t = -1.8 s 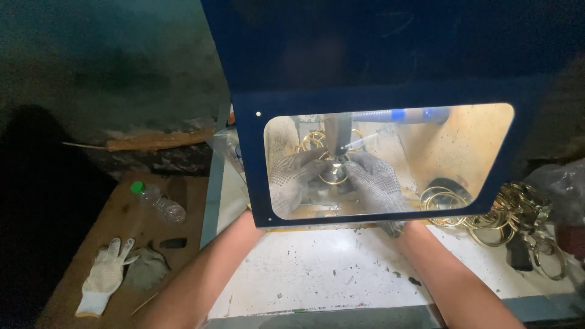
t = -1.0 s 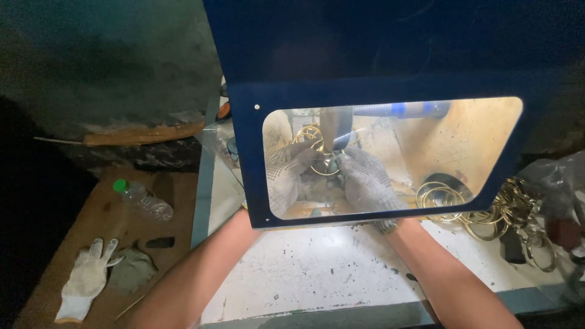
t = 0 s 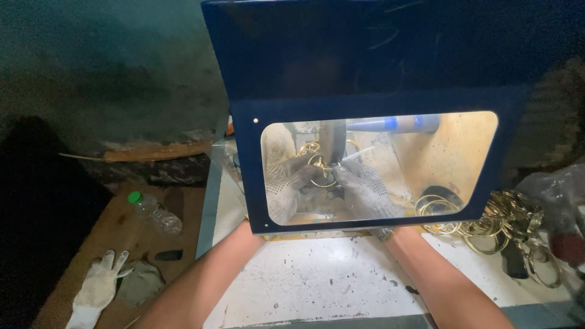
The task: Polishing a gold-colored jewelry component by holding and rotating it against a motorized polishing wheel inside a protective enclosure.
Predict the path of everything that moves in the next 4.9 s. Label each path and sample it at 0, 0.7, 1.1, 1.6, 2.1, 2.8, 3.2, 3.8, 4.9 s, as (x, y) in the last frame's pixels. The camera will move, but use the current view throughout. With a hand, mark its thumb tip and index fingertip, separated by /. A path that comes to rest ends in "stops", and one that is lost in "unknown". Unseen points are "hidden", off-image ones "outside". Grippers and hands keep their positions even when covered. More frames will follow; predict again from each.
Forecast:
gold bangle: (323, 171) (323, 174) (319, 177) (318, 168) (318, 171) (327, 179) (324, 175) (324, 179) (313, 179)
left hand: (304, 172)/(308, 161) (318, 167)/(321, 157) (311, 155)/(313, 152) (317, 157)/(319, 154) (285, 174)/(288, 169) (280, 186)/(284, 181) (282, 192)/(286, 186) (311, 165)/(313, 158) (310, 160)/(315, 158)
right hand: (329, 167)/(330, 168) (328, 169)/(327, 169) (320, 176)/(320, 172) (324, 177)/(320, 173) (330, 176)/(329, 169) (327, 178)/(323, 175) (328, 178)/(322, 176) (323, 180)/(314, 171) (309, 183)/(311, 181)

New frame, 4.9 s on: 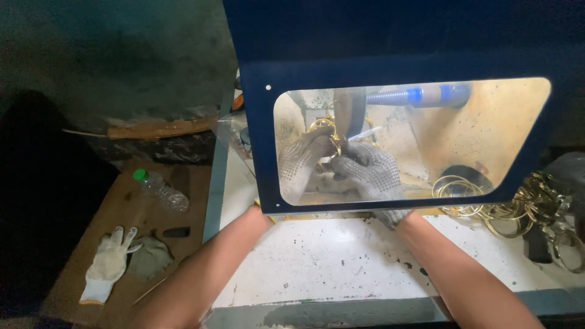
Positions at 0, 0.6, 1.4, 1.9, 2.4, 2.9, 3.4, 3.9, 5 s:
gold bangle: (332, 153) (339, 164) (335, 146) (337, 156) (343, 158) (339, 151) (339, 146) (339, 156) (336, 157)
left hand: (330, 132)/(334, 130) (345, 158)/(342, 155) (328, 140)/(327, 137) (340, 136)/(333, 126) (330, 132)/(331, 124) (339, 142)/(331, 127) (345, 135)/(336, 123) (342, 138)/(331, 128) (342, 143)/(334, 133)
right hand: (328, 156)/(329, 155) (343, 150)/(355, 140) (330, 145)/(332, 144) (336, 155)/(330, 154) (338, 154)/(329, 145) (345, 142)/(341, 150) (339, 144)/(337, 152) (333, 155)/(330, 154) (330, 148)/(322, 145)

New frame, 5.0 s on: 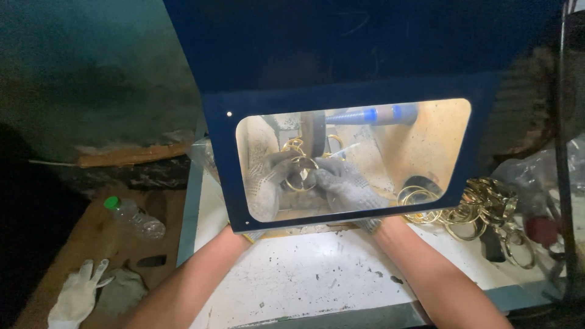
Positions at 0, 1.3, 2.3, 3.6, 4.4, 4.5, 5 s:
gold bangle: (301, 174) (311, 172) (312, 171) (307, 170) (313, 173) stops
left hand: (305, 160)/(298, 151) (312, 164)/(311, 154) (305, 163)/(308, 155) (298, 167)/(300, 162) (309, 164)/(310, 158) (312, 172)/(313, 159) (306, 168)/(310, 157)
right hand: (295, 165)/(288, 163) (299, 183)/(303, 177) (298, 175)/(302, 174) (296, 183)/(295, 185) (292, 184)/(294, 177) (293, 185)/(297, 180) (298, 177)/(301, 182)

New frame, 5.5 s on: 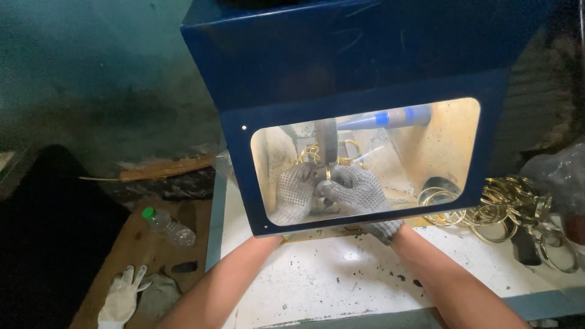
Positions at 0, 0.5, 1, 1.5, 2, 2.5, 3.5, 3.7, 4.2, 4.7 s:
gold bangle: (328, 175) (329, 178) (329, 179) (330, 178) (330, 178) (331, 176) (401, 263) (442, 272) (481, 271) (455, 247)
left hand: (315, 178)/(319, 173) (320, 174)/(324, 168) (315, 177)/(322, 169) (303, 174)/(309, 168) (317, 177)/(316, 173) (318, 176)/(319, 173) (311, 194)/(311, 166) (309, 190)/(310, 164) (302, 171)/(306, 154) (298, 170)/(302, 154)
right hand: (312, 181)/(317, 191) (309, 181)/(317, 179) (310, 186)/(323, 176) (309, 187)/(323, 175) (306, 188)/(321, 177) (309, 184)/(323, 172) (378, 308)/(378, 257) (408, 315)/(423, 249) (434, 304)/(469, 239) (415, 276)/(433, 231)

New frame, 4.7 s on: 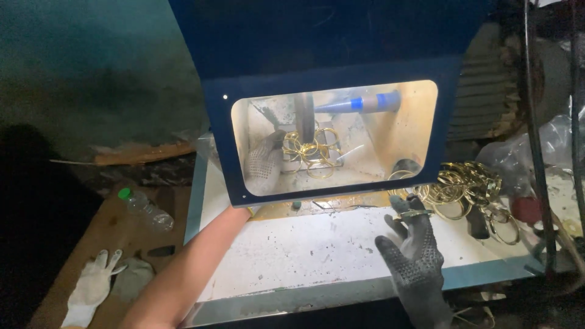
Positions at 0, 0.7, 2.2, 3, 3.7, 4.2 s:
gold bangle: (414, 214) (389, 218) (363, 225) (429, 270) (318, 208) (299, 155)
left hand: (279, 152)/(283, 137) (276, 145)/(276, 130) (266, 168)/(267, 154) (282, 174)/(283, 161) (273, 162)/(274, 151) (259, 167)/(260, 155)
right hand: (379, 239)/(396, 202) (354, 245)/(375, 207) (344, 255)/(349, 219) (340, 251)/(356, 212) (321, 233)/(314, 203) (298, 160)/(292, 161)

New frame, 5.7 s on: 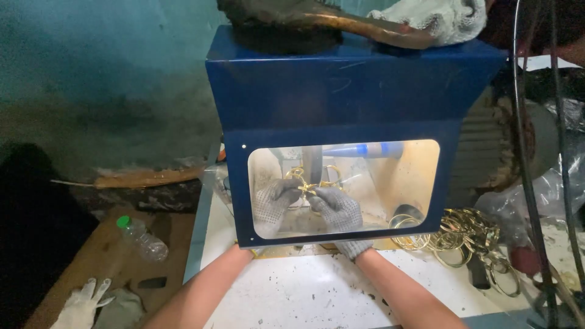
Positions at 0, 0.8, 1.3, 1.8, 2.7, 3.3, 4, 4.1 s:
left hand: (305, 192)/(304, 177) (299, 190)/(301, 182) (299, 190)/(299, 183) (295, 181)/(300, 175) (306, 192)/(303, 184) (296, 203)/(295, 186) (312, 195)/(310, 193) (304, 204)/(298, 207)
right hand: (307, 196)/(310, 189) (313, 193)/(314, 188) (313, 190)/(313, 185) (311, 191)/(311, 186) (328, 209)/(320, 193) (315, 228)/(319, 193) (310, 207)/(313, 193) (310, 203)/(313, 191)

